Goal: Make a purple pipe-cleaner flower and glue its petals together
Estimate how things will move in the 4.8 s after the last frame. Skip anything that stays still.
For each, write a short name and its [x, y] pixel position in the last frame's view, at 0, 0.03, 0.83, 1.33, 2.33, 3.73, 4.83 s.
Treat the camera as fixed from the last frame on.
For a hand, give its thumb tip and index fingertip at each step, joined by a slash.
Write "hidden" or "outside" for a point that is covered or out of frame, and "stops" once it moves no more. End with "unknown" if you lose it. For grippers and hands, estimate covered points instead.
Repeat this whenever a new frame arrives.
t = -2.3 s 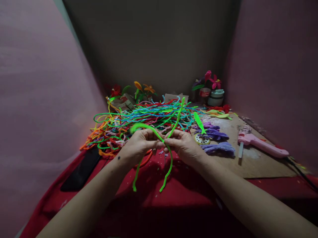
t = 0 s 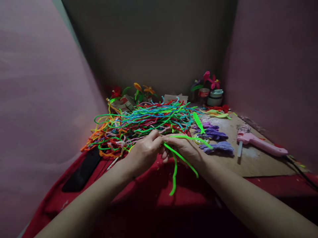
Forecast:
neon green pipe cleaners twisted together: [166, 140] [166, 141] [166, 138] [150, 136] [170, 129] [153, 139] [153, 131]
left hand: [161, 146]/[163, 150] [161, 145]/[163, 149] [165, 140]/[167, 141] [153, 128]/[148, 133] [122, 120]/[116, 122] [148, 120]/[148, 120] [139, 114]/[138, 115]
right hand: [164, 141]/[161, 147] [164, 141]/[161, 146] [162, 151]/[164, 152] [151, 135]/[154, 142] [170, 129]/[168, 132] [168, 168]/[167, 175] [156, 136]/[155, 141]

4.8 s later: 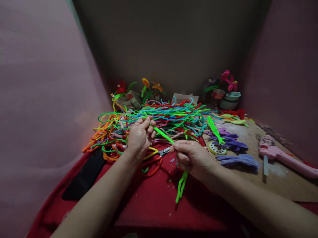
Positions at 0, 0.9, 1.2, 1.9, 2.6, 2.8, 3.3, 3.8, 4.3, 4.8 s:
neon green pipe cleaners twisted together: [168, 139] [167, 147] [169, 142] [174, 140] [178, 141] [176, 145] [173, 149] [171, 150] [175, 156] [174, 148]
left hand: [151, 117]/[150, 119] [165, 129]/[166, 133] [166, 128]/[170, 130] [172, 137]/[168, 148] [172, 144]/[177, 139] [172, 145]/[176, 146] [172, 151]/[172, 152] [172, 150]/[166, 156] [175, 158]/[180, 159] [180, 153]/[173, 159]
right hand: [173, 146]/[171, 152] [171, 151]/[171, 156] [173, 146]/[173, 148] [178, 143]/[177, 147] [179, 147]/[187, 150] [178, 149]/[183, 151] [180, 149]/[184, 158] [179, 158]/[177, 168] [180, 155]/[182, 168] [182, 159]/[176, 163]

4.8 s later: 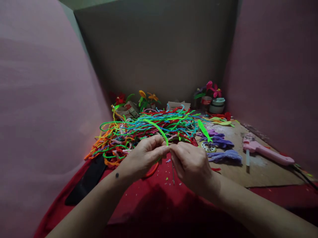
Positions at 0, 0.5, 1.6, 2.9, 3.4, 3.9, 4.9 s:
neon green pipe cleaners twisted together: [167, 143] [169, 147] [168, 149] [177, 168] [174, 171] [173, 168] [182, 171]
left hand: [171, 146]/[166, 153] [166, 135]/[162, 138] [163, 145]/[163, 143] [167, 149]/[165, 142] [168, 147]/[167, 143] [169, 145]/[168, 146] [171, 147]/[167, 149]
right hand: [173, 152]/[169, 157] [172, 157]/[177, 169] [168, 154]/[167, 159] [175, 151]/[174, 157] [169, 151]/[171, 159] [166, 150]/[167, 154] [168, 159]/[168, 163]

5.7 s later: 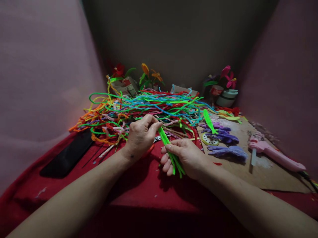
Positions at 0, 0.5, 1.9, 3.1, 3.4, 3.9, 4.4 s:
neon green pipe cleaners twisted together: [169, 147] [171, 147] [163, 132] [163, 131] [162, 129] [169, 136] [170, 142]
left hand: [161, 123]/[159, 127] [166, 127]/[161, 133] [169, 129]/[159, 139] [169, 130]/[165, 136] [168, 127]/[161, 137] [169, 134]/[173, 128] [165, 143]/[168, 145]
right hand: [165, 148]/[163, 151] [166, 148]/[164, 151] [167, 143]/[164, 147] [169, 141]/[170, 145] [169, 141]/[169, 145] [171, 142]/[173, 147] [171, 144]/[175, 150]

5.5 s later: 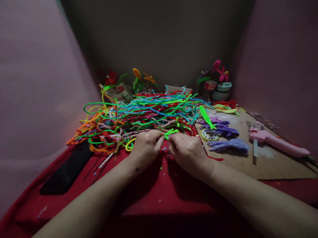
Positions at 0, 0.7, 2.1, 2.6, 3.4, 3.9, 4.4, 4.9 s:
neon green pipe cleaners twisted together: [167, 135] [168, 128] [175, 151] [160, 126] [161, 131] [163, 133] [161, 134] [161, 137]
left hand: [163, 137]/[166, 141] [164, 132]/[166, 135] [164, 142]/[165, 143] [168, 133]/[168, 140] [166, 132]/[165, 134] [162, 127]/[158, 133] [167, 132]/[159, 141] [159, 125]/[156, 131]
right hand: [171, 141]/[170, 145] [170, 134]/[168, 138] [168, 146]/[170, 154] [167, 138]/[168, 147] [163, 139]/[165, 147] [163, 140]/[169, 149] [162, 143]/[167, 152] [161, 143]/[166, 152]

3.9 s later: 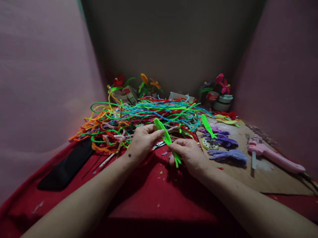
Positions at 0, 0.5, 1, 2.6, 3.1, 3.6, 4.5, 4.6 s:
neon green pipe cleaners twisted together: [166, 138] [164, 139] [164, 142] [215, 131] [215, 131] [215, 131] hidden hidden
single neon green pipe cleaner: hidden hidden hidden hidden hidden hidden [175, 107] [182, 106]
left hand: [167, 131]/[162, 137] [171, 137]/[163, 145] [163, 130]/[159, 135] [157, 129]/[157, 135] [158, 131]/[157, 135] [158, 131]/[158, 136] [164, 112]/[166, 113] [163, 112]/[165, 113]

